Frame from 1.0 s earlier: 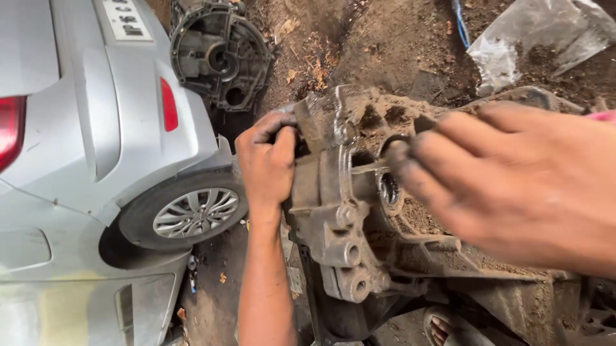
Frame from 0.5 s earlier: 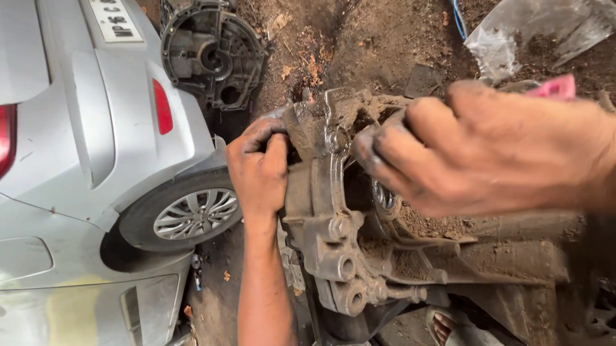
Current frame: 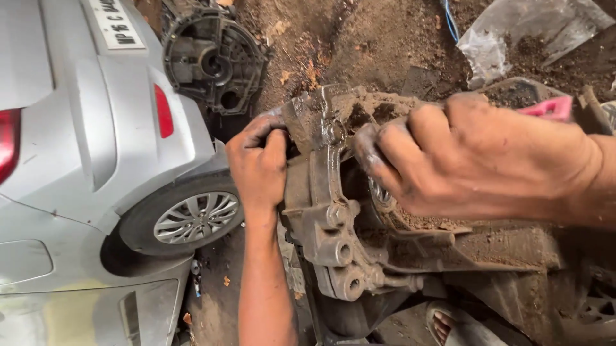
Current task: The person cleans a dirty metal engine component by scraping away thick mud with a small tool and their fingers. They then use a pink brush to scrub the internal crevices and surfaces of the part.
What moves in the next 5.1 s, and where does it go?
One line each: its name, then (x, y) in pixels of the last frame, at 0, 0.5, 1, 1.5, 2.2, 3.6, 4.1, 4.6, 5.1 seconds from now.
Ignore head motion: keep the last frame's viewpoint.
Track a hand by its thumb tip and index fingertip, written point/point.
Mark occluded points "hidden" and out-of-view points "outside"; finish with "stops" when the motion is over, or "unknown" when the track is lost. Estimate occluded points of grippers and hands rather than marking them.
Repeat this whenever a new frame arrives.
pink-handled scraping tool: (457, 130) (442, 150) (446, 158) (451, 140) hidden hidden (234, 186) (228, 164) (255, 151)
left hand: (276, 132)/(284, 126) (276, 138)/(285, 127) (280, 131)/(286, 122) (281, 129)/(289, 121) (281, 126)/(294, 115) (275, 124)/(281, 113) (138, 121)/(187, 89) (270, 126)/(273, 128) (311, 115)/(306, 117)
right hand: (412, 163)/(432, 134) (409, 172)/(433, 185) (414, 193)/(439, 207) (403, 191)/(430, 174) (424, 214)/(428, 218) (354, 67)/(319, 53) (370, 205)/(337, 127) (495, 184)/(480, 161) (496, 191)/(483, 162)

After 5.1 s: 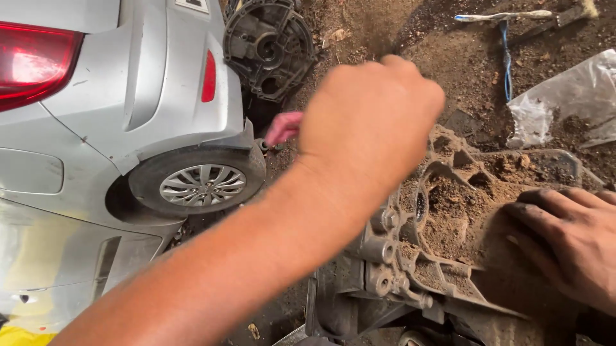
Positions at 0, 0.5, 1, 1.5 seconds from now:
pink-handled scraping tool: (337, 123) (296, 138) (326, 125) (317, 128)
left hand: (406, 107)/(399, 107) (352, 130)/(349, 132) (384, 141)/(385, 140) (369, 135)/(369, 135)
right hand: (519, 235)/(514, 205) (519, 242)/(517, 205) (523, 246)/(523, 208) (527, 250)/(524, 211)

